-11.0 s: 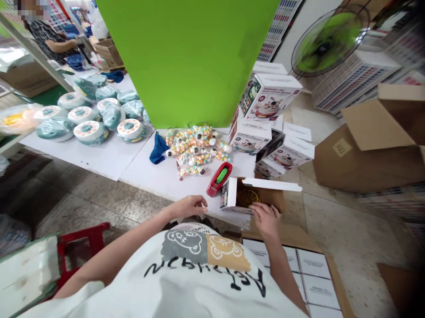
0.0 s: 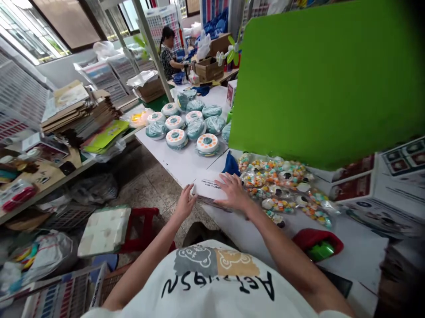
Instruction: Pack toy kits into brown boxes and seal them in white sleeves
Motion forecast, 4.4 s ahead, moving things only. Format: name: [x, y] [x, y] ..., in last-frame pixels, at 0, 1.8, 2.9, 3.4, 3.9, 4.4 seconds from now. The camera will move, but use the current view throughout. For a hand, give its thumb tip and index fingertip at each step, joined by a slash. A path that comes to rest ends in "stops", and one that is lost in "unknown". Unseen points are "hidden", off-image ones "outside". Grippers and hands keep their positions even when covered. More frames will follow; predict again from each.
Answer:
white printed toy box: [212, 189] [227, 184] [226, 182] [225, 184] [223, 183] [224, 181]
left hand: [197, 195]/[194, 186] [215, 190]/[222, 173] [214, 190]/[221, 173] [212, 192]/[222, 173] [216, 187]/[229, 177] [226, 147]/[236, 144]

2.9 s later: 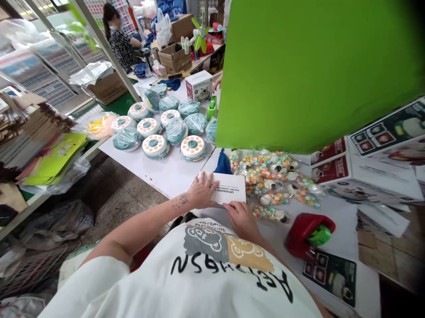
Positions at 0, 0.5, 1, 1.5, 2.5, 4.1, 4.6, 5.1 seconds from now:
white printed toy box: [226, 192] [225, 192] [223, 193] [224, 191] [218, 192] [218, 185] stops
yellow plastic toy nets: hidden hidden hidden [219, 198] [219, 198] [292, 183] [269, 181] [269, 178]
left hand: [216, 204]/[218, 181] [214, 206]/[220, 182] [218, 200]/[228, 184] [221, 155]/[230, 149] [198, 192]/[193, 170] [184, 168]/[183, 167] unknown
right hand: [231, 210]/[223, 204] [232, 215]/[222, 208] [232, 216]/[224, 208] [235, 219]/[226, 214] [242, 194]/[242, 181] [281, 175]/[283, 172] [282, 208]/[288, 203] [274, 202]/[275, 197]

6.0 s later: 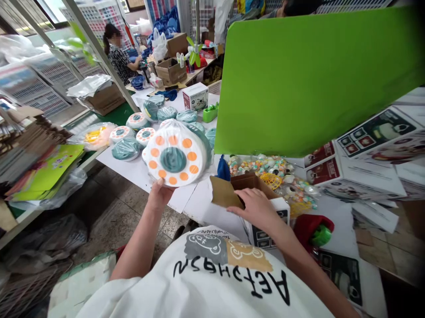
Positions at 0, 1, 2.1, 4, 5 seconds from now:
white printed toy box: [251, 201] [226, 218] [222, 195] [217, 189] [223, 190]
wrapped round white and teal toy: [175, 157] [226, 179] [216, 202] hidden [225, 190]
left hand: [163, 178]/[165, 161] [208, 195]/[211, 177] [201, 207]/[197, 209] [217, 194]/[211, 183] [214, 202]/[216, 185]
right hand: [229, 206]/[234, 195] [243, 218]/[234, 190] [221, 209]/[211, 193] [213, 205]/[218, 199] [217, 216]/[220, 206]

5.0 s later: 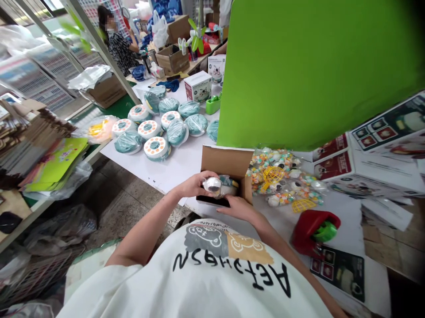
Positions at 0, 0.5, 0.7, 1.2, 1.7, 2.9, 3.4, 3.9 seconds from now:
wrapped round white and teal toy: [226, 185] [226, 185] [226, 185] [220, 185] [216, 188] [221, 186] stops
left hand: [215, 196]/[217, 179] [210, 200]/[217, 186] [217, 202]/[224, 185] [207, 200]/[218, 188] [203, 200]/[214, 194] [222, 201]/[226, 199] [223, 204]/[228, 203] [227, 208]/[231, 208]
right hand: [217, 209]/[222, 200] [218, 210]/[222, 201] [218, 210]/[221, 199] [226, 194]/[229, 182] [225, 196]/[219, 181] unknown

